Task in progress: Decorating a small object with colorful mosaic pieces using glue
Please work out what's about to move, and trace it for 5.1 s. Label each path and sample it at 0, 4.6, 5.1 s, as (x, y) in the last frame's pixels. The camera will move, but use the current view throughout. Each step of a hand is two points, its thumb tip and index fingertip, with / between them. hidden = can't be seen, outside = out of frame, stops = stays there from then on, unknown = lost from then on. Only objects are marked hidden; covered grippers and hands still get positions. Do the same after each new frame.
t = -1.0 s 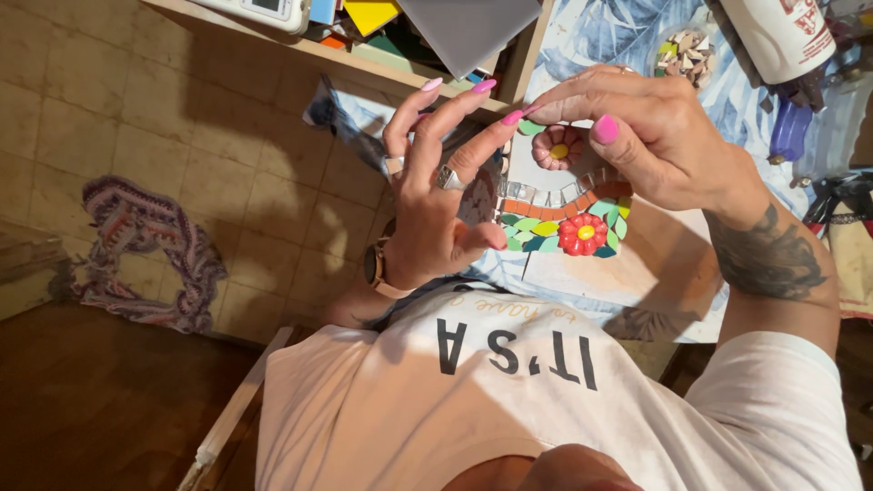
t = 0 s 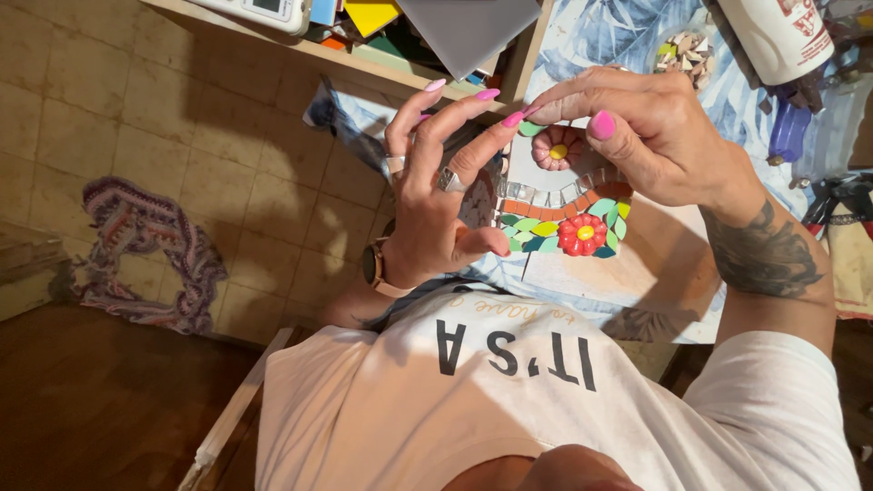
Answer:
left hand: (499, 253)/(514, 124) (490, 340)/(491, 252) (644, 307)/(668, 283)

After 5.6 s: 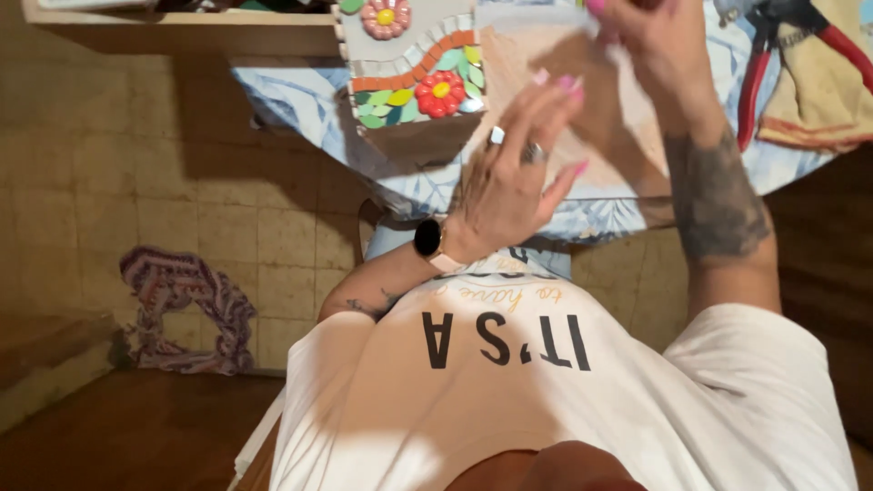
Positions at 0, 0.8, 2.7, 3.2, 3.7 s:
left hand: (586, 161)/(571, 94) (557, 145)/(562, 136) (547, 240)/(552, 180) stops
right hand: (588, 27)/(598, 38) (577, 131)/(573, 143) (550, 138)/(558, 143) (592, 172)/(605, 180) unknown

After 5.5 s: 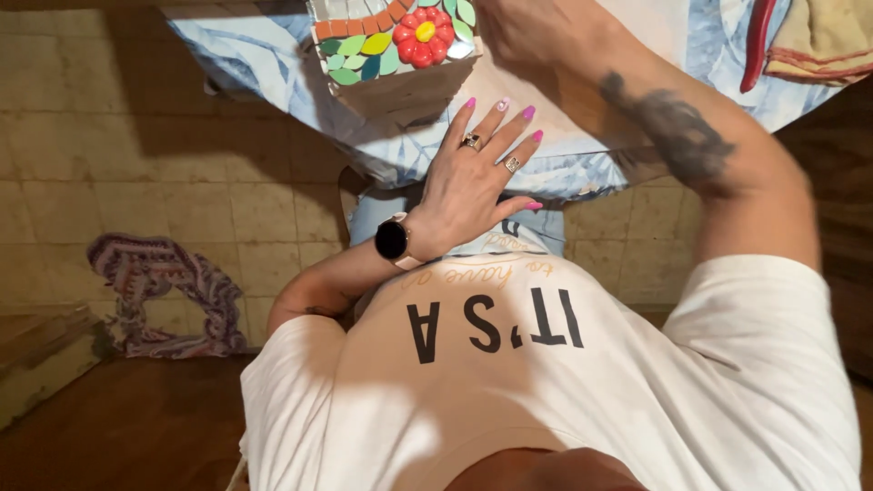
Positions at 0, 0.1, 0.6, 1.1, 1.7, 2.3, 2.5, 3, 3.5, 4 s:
left hand: (539, 204)/(538, 137) (538, 207)/(538, 135) (533, 212)/(538, 137) (559, 166)/(558, 107) (575, 126)/(561, 122) (544, 192)/(548, 137) (540, 192)/(545, 133) (540, 204)/(544, 136) (540, 204)/(542, 133) (562, 127)/(573, 77)
right hand: (501, 19)/outside (512, 74)/(542, 76) (496, 34)/(510, 32) (646, 106)/(660, 81) (591, 109)/(590, 130) (571, 101)/(578, 107) (517, 46)/(529, 50) (565, 113)/(582, 104) (557, 105)/(585, 102) (592, 106)/(594, 119)

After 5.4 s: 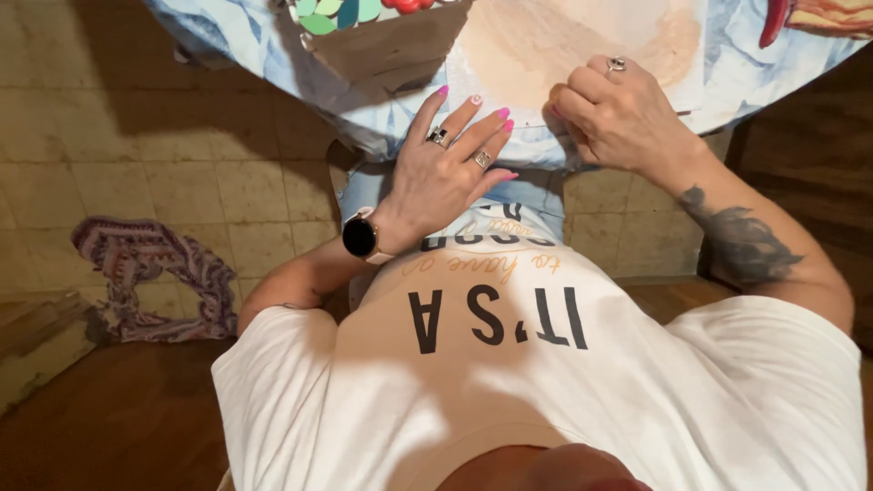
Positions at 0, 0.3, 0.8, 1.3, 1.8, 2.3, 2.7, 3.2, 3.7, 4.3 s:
left hand: (518, 173)/(507, 129) (512, 173)/(507, 128) (514, 177)/(509, 126) (518, 170)/(512, 121) (538, 112)/(557, 76) (546, 116)/(553, 98) (542, 143)/(538, 117) (517, 177)/(516, 126) (518, 182)/(520, 121) (516, 174)/(517, 122)
right hand: (555, 100)/(566, 103) (531, 109)/(540, 105) (545, 111)/(560, 114) (618, 109)/(623, 68) (582, 102)/(583, 121) (574, 86)/(564, 117) (572, 98)/(571, 102) (514, 103)/(516, 92) (516, 99)/(516, 96) (503, 85)/(523, 88)

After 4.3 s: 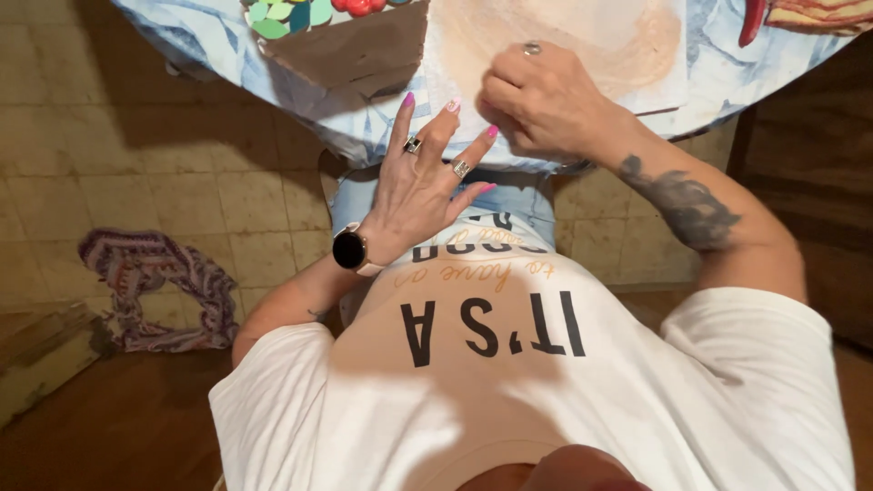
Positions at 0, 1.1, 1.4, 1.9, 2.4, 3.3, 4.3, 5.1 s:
lime-green leaf-shaped mosaic tile: hidden (521, 125) hidden hidden hidden (534, 105) hidden hidden
left hand: (497, 184)/(495, 132) (511, 131)/(521, 107) (509, 155)/(511, 128) (498, 184)/(497, 138) (501, 192)/(497, 138) (514, 127)/(523, 92) (505, 191)/(499, 134) (501, 197)/(500, 138)
right hand: (480, 96)/(500, 99) (528, 112)/(534, 134) (552, 121)/(567, 119) (460, 51)/(476, 58) (497, 96)/(511, 101) (541, 100)/(553, 119) (558, 116)/(561, 117) (506, 97)/(522, 93)

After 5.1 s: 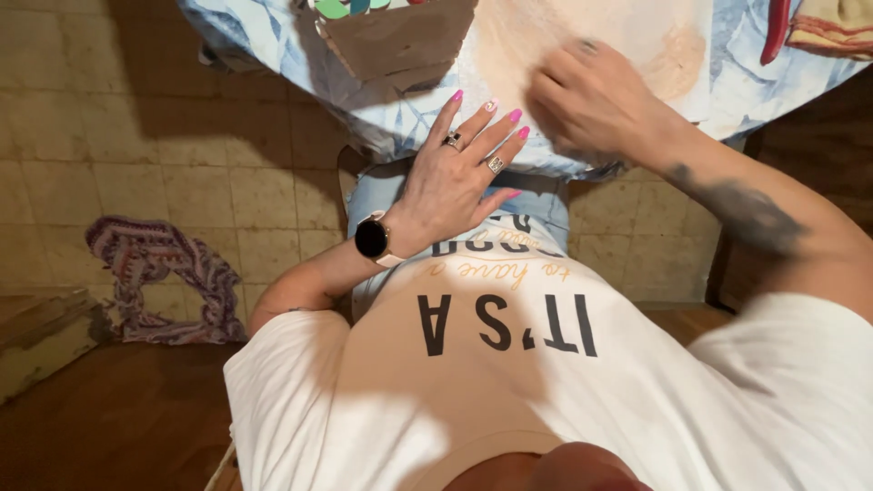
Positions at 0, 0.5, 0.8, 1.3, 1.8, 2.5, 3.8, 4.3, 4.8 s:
lime-green leaf-shaped mosaic tile: hidden hidden (574, 103) (562, 108) (556, 113) hidden (565, 120) hidden hidden
left hand: (522, 194)/(525, 135) (524, 190)/(524, 134) (553, 129)/(560, 83) (555, 119)/(562, 93) (542, 121)/(545, 85) (516, 162)/(515, 147) (551, 131)/(559, 110) (523, 160)/(518, 134) (510, 161)/(509, 138)
right hand: (532, 97)/(549, 94) (669, 114)/(648, 116) (583, 100)/(594, 112) (573, 100)/(573, 121) (563, 109)/(563, 129) (503, 88)/(527, 93) (577, 115)/(579, 131) (560, 118)/(566, 121) (546, 127)/(553, 118)

